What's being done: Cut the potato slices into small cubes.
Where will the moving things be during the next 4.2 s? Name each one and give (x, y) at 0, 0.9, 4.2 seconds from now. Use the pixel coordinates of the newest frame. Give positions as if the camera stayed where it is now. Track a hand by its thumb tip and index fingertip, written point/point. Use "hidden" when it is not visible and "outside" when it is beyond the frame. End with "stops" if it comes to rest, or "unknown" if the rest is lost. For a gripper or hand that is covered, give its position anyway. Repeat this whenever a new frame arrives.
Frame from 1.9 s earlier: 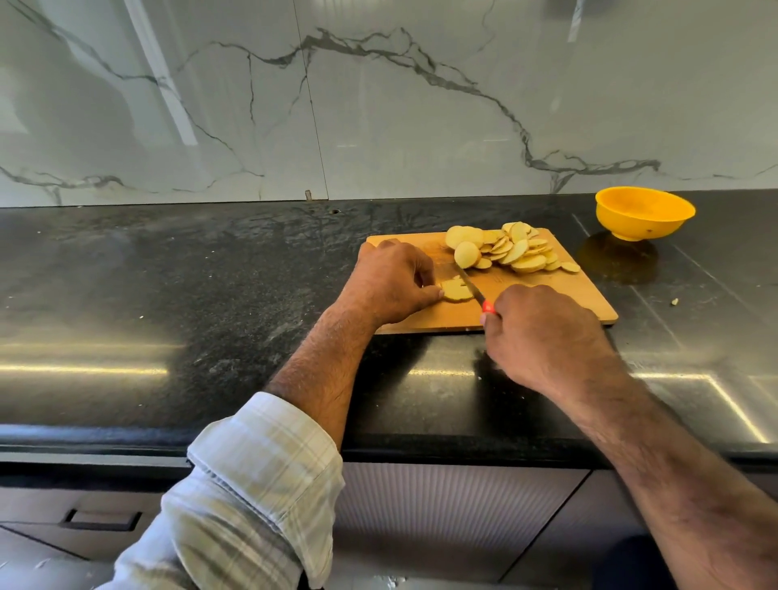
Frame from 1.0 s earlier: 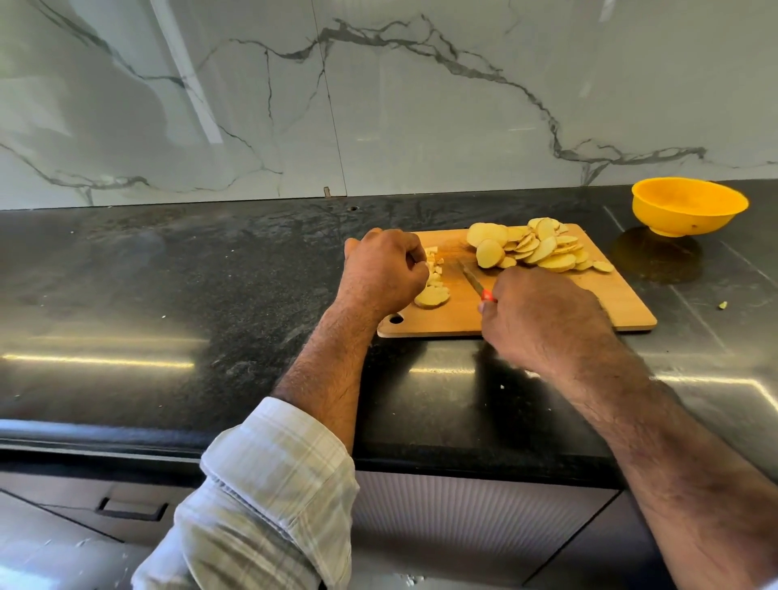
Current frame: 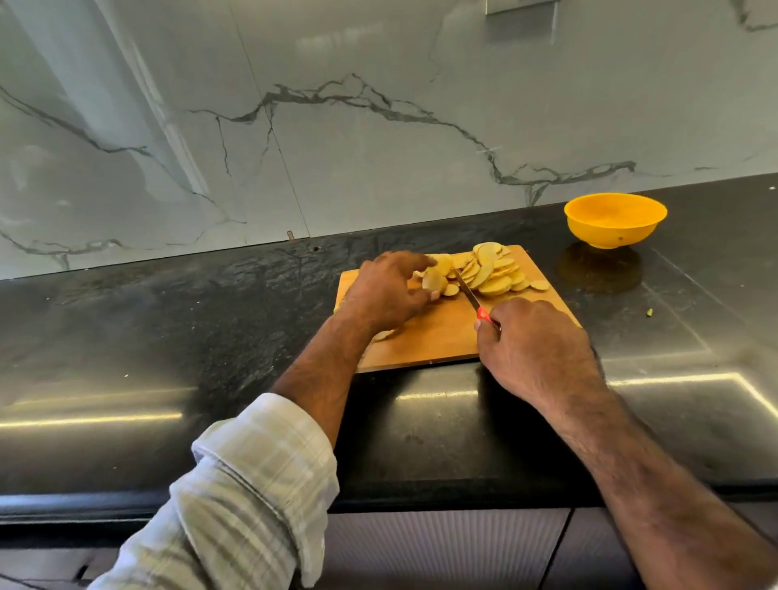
small knife with red handle: (477, 307) (456, 314) (434, 339)
round potato slice: (434, 281) (425, 284) (419, 319)
left hand: (438, 291)/(435, 262) (431, 292)/(425, 271) (418, 319)/(418, 310)
right hand: (473, 315)/(491, 331) (451, 324)/(464, 333) (446, 355)/(457, 355)

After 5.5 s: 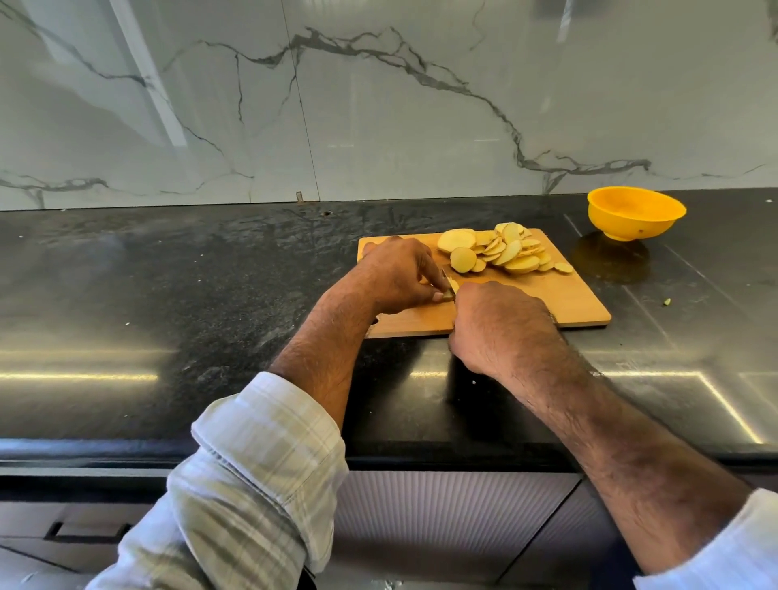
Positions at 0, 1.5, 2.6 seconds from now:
small knife with red handle: (453, 298) (443, 307) (497, 308)
right hand: (450, 339)/(462, 311) (437, 345)/(454, 325) (495, 326)/(516, 335)

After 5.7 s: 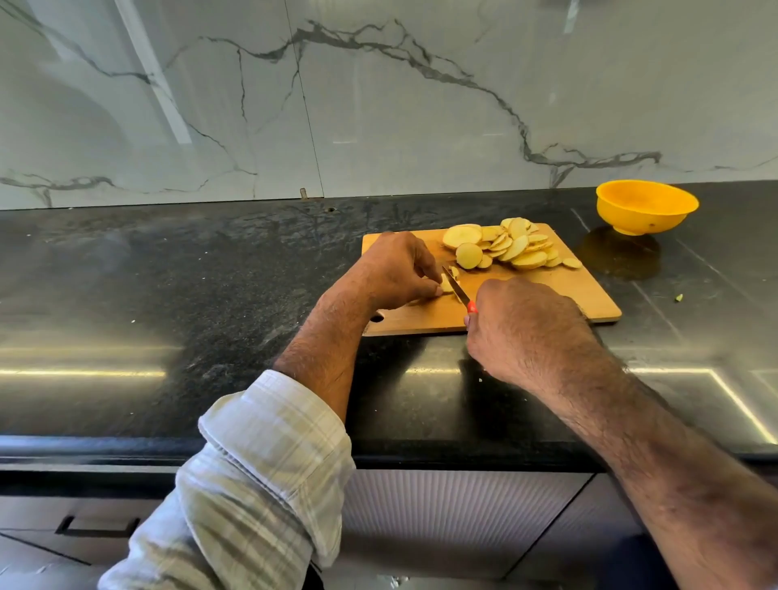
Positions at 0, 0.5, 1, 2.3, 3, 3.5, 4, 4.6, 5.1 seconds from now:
small knife with red handle: (466, 299) (470, 302) (474, 305) hidden (475, 306) (461, 292) (465, 281) (516, 272) (511, 276)
left hand: (439, 286)/(441, 283) (436, 287)/(440, 283) (435, 287)/(436, 282) (433, 285)/(433, 282) (422, 261)/(432, 256) (426, 254)/(426, 247) (426, 254)/(424, 250) (464, 265)/(456, 244) (478, 269)/(471, 242)

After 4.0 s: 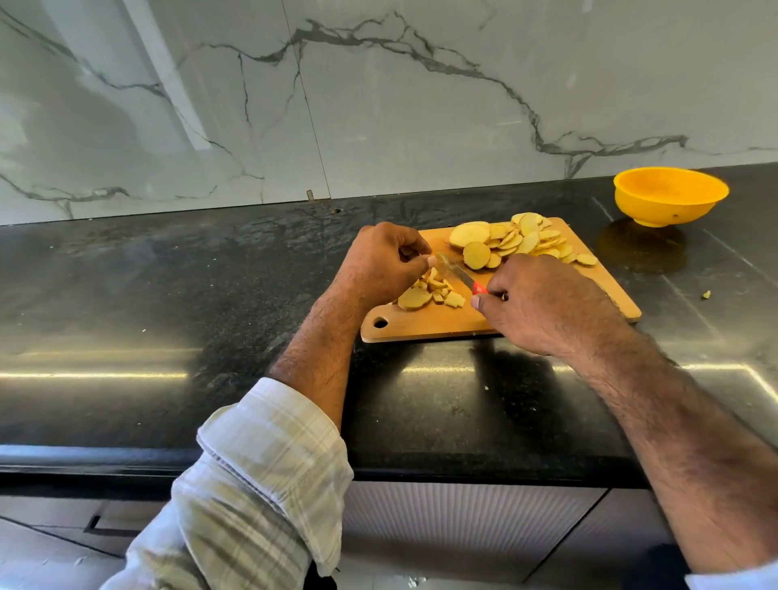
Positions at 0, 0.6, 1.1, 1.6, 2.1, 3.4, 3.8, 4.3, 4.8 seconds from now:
small knife with red handle: (470, 283) (524, 272) (519, 277) (504, 280) (504, 284) (511, 285) (510, 290) (504, 283) (508, 287)
round potato slice: (477, 255) (477, 255) (474, 253) (470, 254) (468, 256) (458, 254) (455, 248) (451, 247) (460, 259)
round potato slice: hidden hidden hidden hidden hidden (469, 272) (469, 272) (469, 272) (485, 263)
left hand: (431, 256)/(428, 251) (470, 266)/(463, 243) (485, 269)/(478, 240) (476, 268)/(468, 241) (474, 269)/(469, 245) (469, 268)/(458, 245) (453, 252)/(455, 238) (437, 236)/(448, 223) (450, 249)/(459, 241)
right hand: (471, 296)/(491, 301) (521, 283)/(531, 281) (516, 286)/(530, 279) (506, 291)/(515, 285) (502, 292)/(513, 288) (510, 291)/(517, 272) (509, 293)/(516, 278) (508, 286)/(511, 277) (514, 287)/(518, 281)

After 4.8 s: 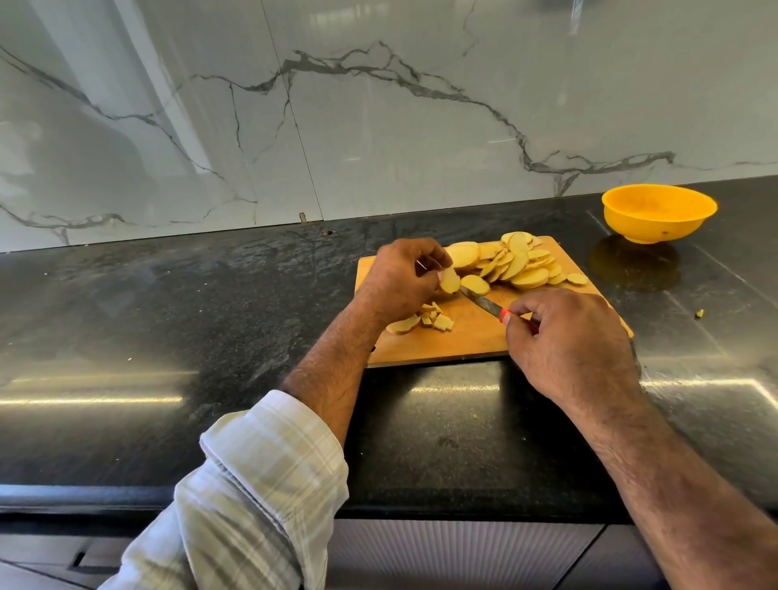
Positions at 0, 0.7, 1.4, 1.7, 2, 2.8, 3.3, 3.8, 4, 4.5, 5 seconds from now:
small knife with red handle: (496, 310) (484, 312) (466, 303) (469, 315) (462, 310) (454, 307) (490, 315) (486, 320) (486, 318) (466, 314) (466, 321)
round potato slice: (449, 281) (454, 296) (456, 294) (450, 294) (457, 293) (453, 292) (454, 293) (444, 287) (447, 290) (448, 302) (450, 298)
left hand: (438, 271)/(447, 262) (453, 294)/(451, 294) (447, 298)/(450, 295) (445, 296)/(447, 293) (448, 298)/(449, 296) (439, 290)/(442, 292) (466, 292)/(451, 286) (455, 292)/(450, 276) (448, 293)/(446, 281) (449, 298)/(448, 296) (446, 297)/(441, 293)
right hand: (501, 310)/(506, 303) (485, 318)/(487, 305) (469, 348)/(473, 327) (464, 338)/(472, 321) (468, 354)/(466, 331) (459, 351)/(462, 324) (491, 321)/(491, 308) (484, 323)/(485, 304) (484, 322)/(487, 305) (465, 336)/(470, 332) (465, 353)/(473, 336)

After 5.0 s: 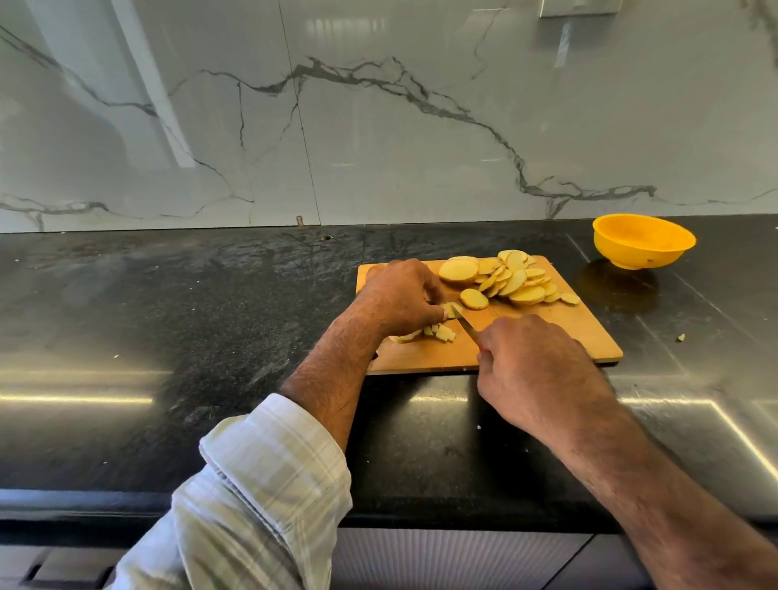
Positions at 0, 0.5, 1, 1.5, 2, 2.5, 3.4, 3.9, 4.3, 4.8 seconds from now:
small knife with red handle: (472, 333) (452, 318) (496, 332) (469, 323) (460, 327) (491, 324) (479, 325) (499, 318) (516, 318) (505, 326)
thin potato slice: (405, 336) (405, 336) (405, 336) (405, 336) (405, 336) (405, 336) (402, 317) hidden hidden hidden
round potato slice: (450, 310) (452, 310) (452, 311) (430, 307) (432, 311) (435, 317) stops
round potato slice: (474, 298) (474, 298) (474, 298) (474, 298) (474, 298) (474, 298) (474, 298) (474, 298) (473, 298) (454, 302)
left hand: (447, 309)/(442, 305) (443, 307)/(437, 308) (439, 302)/(441, 302) (431, 272)/(430, 270) (430, 272)/(431, 272) (418, 278)/(420, 275) (402, 319)/(409, 302) (431, 289)/(432, 283) (483, 304)/(480, 281) (449, 301)/(451, 285)
right hand: (471, 365)/(477, 348) (450, 362)/(455, 336) (490, 350)/(495, 335) (472, 331)/(470, 322) (465, 332)/(461, 317) (492, 332)/(490, 309) (482, 332)/(480, 309) (501, 324)/(499, 305) (519, 322)/(520, 305) (508, 328)/(509, 312)

